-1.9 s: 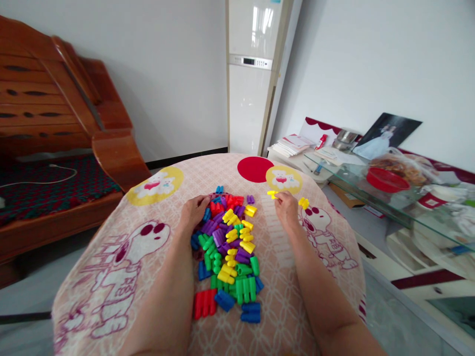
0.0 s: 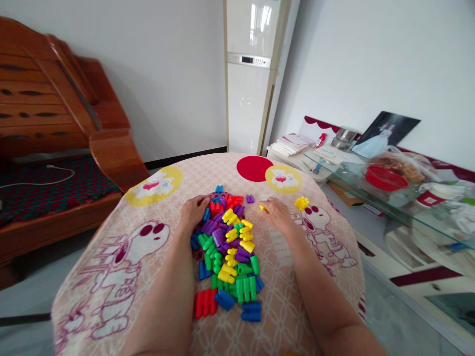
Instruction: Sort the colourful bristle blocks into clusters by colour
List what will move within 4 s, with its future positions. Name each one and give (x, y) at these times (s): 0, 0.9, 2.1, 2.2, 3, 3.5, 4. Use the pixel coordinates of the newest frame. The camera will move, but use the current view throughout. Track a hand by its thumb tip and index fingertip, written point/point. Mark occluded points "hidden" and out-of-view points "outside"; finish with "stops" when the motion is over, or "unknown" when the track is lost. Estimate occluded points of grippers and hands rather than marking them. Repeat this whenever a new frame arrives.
yellow block: (263, 208) (295, 204) stops
yellow block: (229, 216) (229, 216) (246, 216) (262, 207) (292, 206) (309, 205) (309, 205)
right hand: (265, 210)/(259, 206) (301, 203)/(297, 204) (248, 213)/(248, 214) (266, 204)/(266, 204) unknown

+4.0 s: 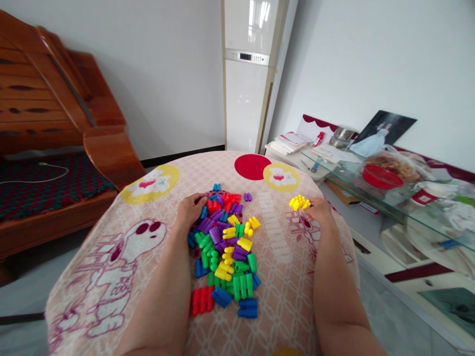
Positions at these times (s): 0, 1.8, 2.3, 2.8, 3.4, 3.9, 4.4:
yellow block: (249, 230) (300, 214) (297, 210) (296, 207) (297, 210) hidden hidden
yellow block: (255, 222) (255, 222) (255, 222) (255, 222) (257, 225) (295, 190) (294, 196)
right hand: (306, 210)/(306, 206) (309, 213)/(310, 212) (298, 217)/(303, 222) (298, 212)/(301, 212) (257, 224)/(255, 223) (301, 189)/(295, 187) (299, 194)/(293, 195)

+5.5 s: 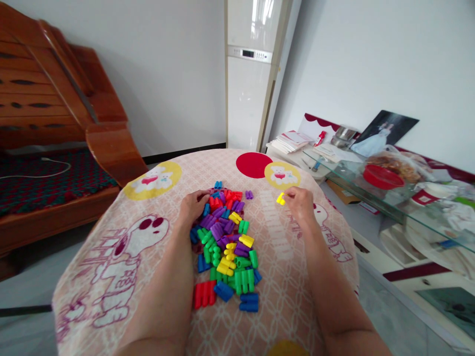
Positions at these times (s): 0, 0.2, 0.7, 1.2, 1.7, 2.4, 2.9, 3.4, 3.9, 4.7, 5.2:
yellow block: (281, 199) (295, 197) (289, 198) hidden hidden hidden hidden hidden hidden hidden hidden
yellow block: (235, 218) (235, 218) (235, 218) (234, 218) (271, 200) (291, 201) hidden hidden hidden hidden hidden
yellow block: (246, 240) (246, 240) (246, 240) (246, 240) (246, 240) (246, 240) (246, 241) (260, 236) (308, 211) stops
yellow block: (230, 251) (230, 251) (230, 251) (230, 251) (230, 251) (230, 251) (230, 251) (230, 251) (230, 251) (230, 254) (255, 222)
right hand: (285, 196)/(282, 197) (298, 193)/(296, 194) (289, 193)/(290, 193) (236, 222)/(234, 218) (277, 202)/(272, 200) (297, 200)/(292, 202) (244, 236)/(244, 239) (265, 233)/(260, 234) (315, 210)/(311, 212) (230, 251)/(224, 250) (259, 222)/(260, 224)

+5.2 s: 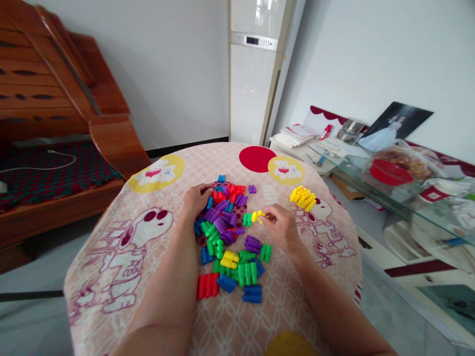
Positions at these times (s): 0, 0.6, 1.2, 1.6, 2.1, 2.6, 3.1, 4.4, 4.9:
yellow block: (258, 216) (292, 209) (295, 207) (296, 206) (296, 204) hidden hidden hidden hidden
yellow block: (230, 259) (230, 259) (230, 259) (230, 259) (230, 259) (227, 263) (273, 214) (305, 205) (304, 205)
right hand: (262, 216)/(263, 218) (293, 206)/(293, 208) (302, 205)/(297, 204) (301, 209)/(299, 211) (301, 206)/(300, 204) (224, 275)/(228, 265) (277, 212)/(273, 210) (300, 210)/(310, 202) (296, 210)/(311, 197)

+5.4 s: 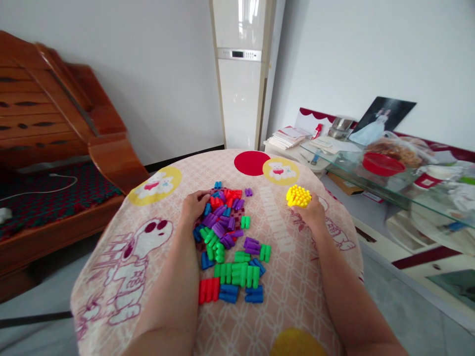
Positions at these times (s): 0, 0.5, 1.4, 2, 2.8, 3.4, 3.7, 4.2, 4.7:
purple block: (238, 205) (238, 205) (245, 201) (264, 193) (262, 189) (267, 190) stops
purple block: (249, 192) (249, 192) (249, 192) (249, 192) (249, 192) (249, 192) (249, 195) (258, 201) (264, 198)
right hand: (293, 206)/(306, 194) (281, 205)/(279, 202) (252, 206)/(248, 206) (270, 192)/(263, 193) (267, 191)/(261, 183) (251, 200)/(246, 190) (250, 203)/(246, 201) (259, 203)/(257, 203) (267, 195)/(265, 198)

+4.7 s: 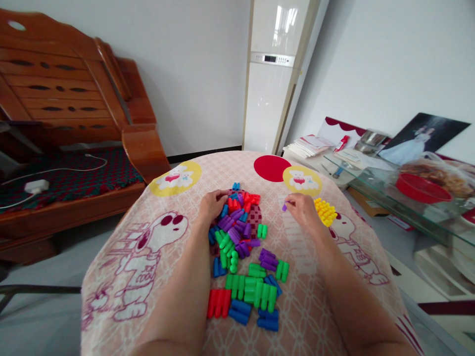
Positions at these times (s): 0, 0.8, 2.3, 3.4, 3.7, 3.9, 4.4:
purple block: hidden (246, 230) (284, 199) hidden hidden hidden hidden
purple block: hidden hidden (240, 228) (281, 197) (282, 199) stops
right hand: (287, 204)/(284, 207) (264, 215)/(259, 213) (290, 195)/(283, 200) (283, 196)/(282, 197) (283, 201)/(284, 202) (280, 201)/(280, 199) (241, 220)/(236, 218)

